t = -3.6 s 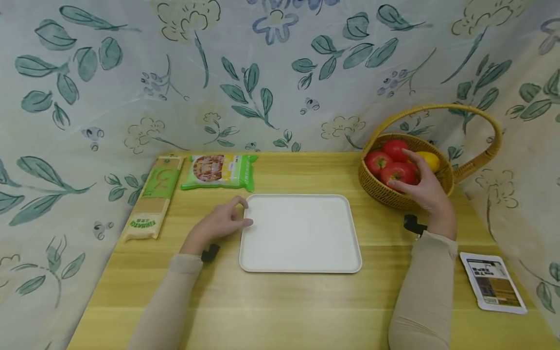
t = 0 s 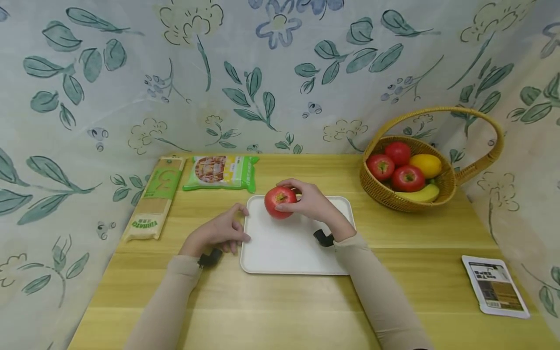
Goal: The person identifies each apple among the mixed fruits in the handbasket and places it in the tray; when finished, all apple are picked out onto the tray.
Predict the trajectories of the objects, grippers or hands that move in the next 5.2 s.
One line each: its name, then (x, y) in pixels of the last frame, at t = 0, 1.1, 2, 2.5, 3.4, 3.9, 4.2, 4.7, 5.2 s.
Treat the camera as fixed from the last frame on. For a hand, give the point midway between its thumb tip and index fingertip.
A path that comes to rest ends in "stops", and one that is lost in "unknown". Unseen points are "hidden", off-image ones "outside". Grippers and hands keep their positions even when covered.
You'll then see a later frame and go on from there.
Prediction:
red apple: (281, 202) (267, 209) stops
red apple: (408, 179) (408, 179) (408, 179) (408, 179) (408, 183) (408, 182) (408, 181) (412, 178) (419, 168)
right hand: (281, 197) (267, 203) (387, 151) (411, 161) (410, 174) (411, 174) (412, 174) (416, 169) (420, 157)

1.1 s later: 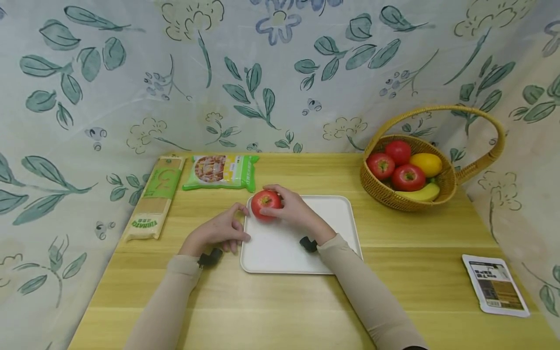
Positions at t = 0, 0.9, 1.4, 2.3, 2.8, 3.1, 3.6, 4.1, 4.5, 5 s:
red apple: (408, 178) (408, 178) (408, 178) (406, 179) (406, 179) (406, 178) (410, 174) (417, 163) (396, 161) (352, 168)
right hand: (266, 199) (385, 148) (410, 159) (409, 172) (410, 172) (411, 172) (416, 167) (419, 155) (400, 153) (358, 160)

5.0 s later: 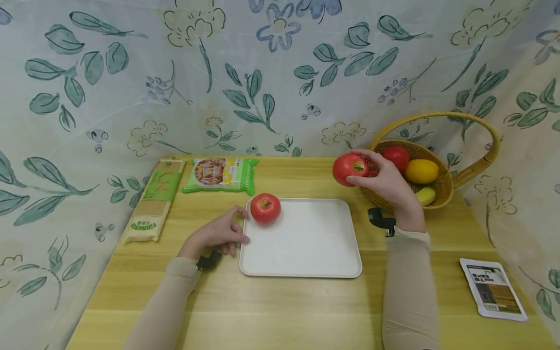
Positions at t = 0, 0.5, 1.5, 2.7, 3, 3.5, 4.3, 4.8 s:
red apple: (351, 170) (317, 198) (310, 210) stops
red apple: (379, 172) (379, 172) (379, 172) (379, 172) (379, 172) (381, 173) (384, 171) (392, 167)
right hand: (356, 163) (320, 194) (319, 197) (396, 166) (392, 167) (390, 165) (390, 164) (396, 159)

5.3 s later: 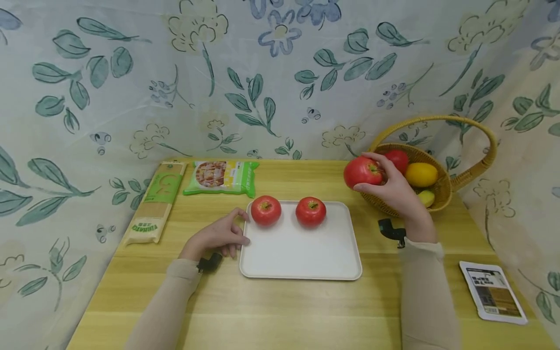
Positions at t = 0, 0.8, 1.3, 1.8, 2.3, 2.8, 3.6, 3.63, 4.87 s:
red apple: (362, 175) (282, 225) (264, 251) stops
red apple: (396, 161) (396, 161) (396, 161) (396, 161) (396, 161) (396, 161) (396, 161) (396, 161) (380, 164)
right hand: (365, 169) (278, 226) (261, 256) (261, 257) (303, 209) (408, 153) (409, 146) (409, 146) (391, 161)

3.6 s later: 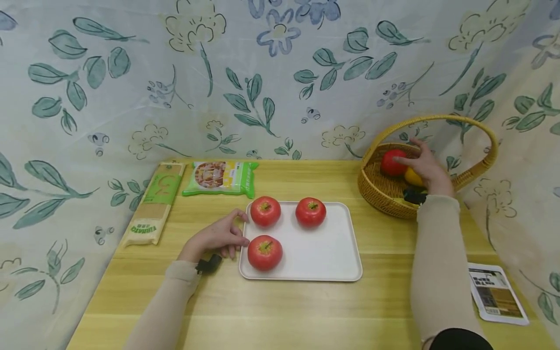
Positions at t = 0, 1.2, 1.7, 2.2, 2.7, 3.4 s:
red apple: (394, 162) (381, 164) (382, 167) (392, 158) (391, 165) (331, 203)
right hand: (409, 146) (392, 161) (391, 160) (401, 149) (399, 157) (340, 201)

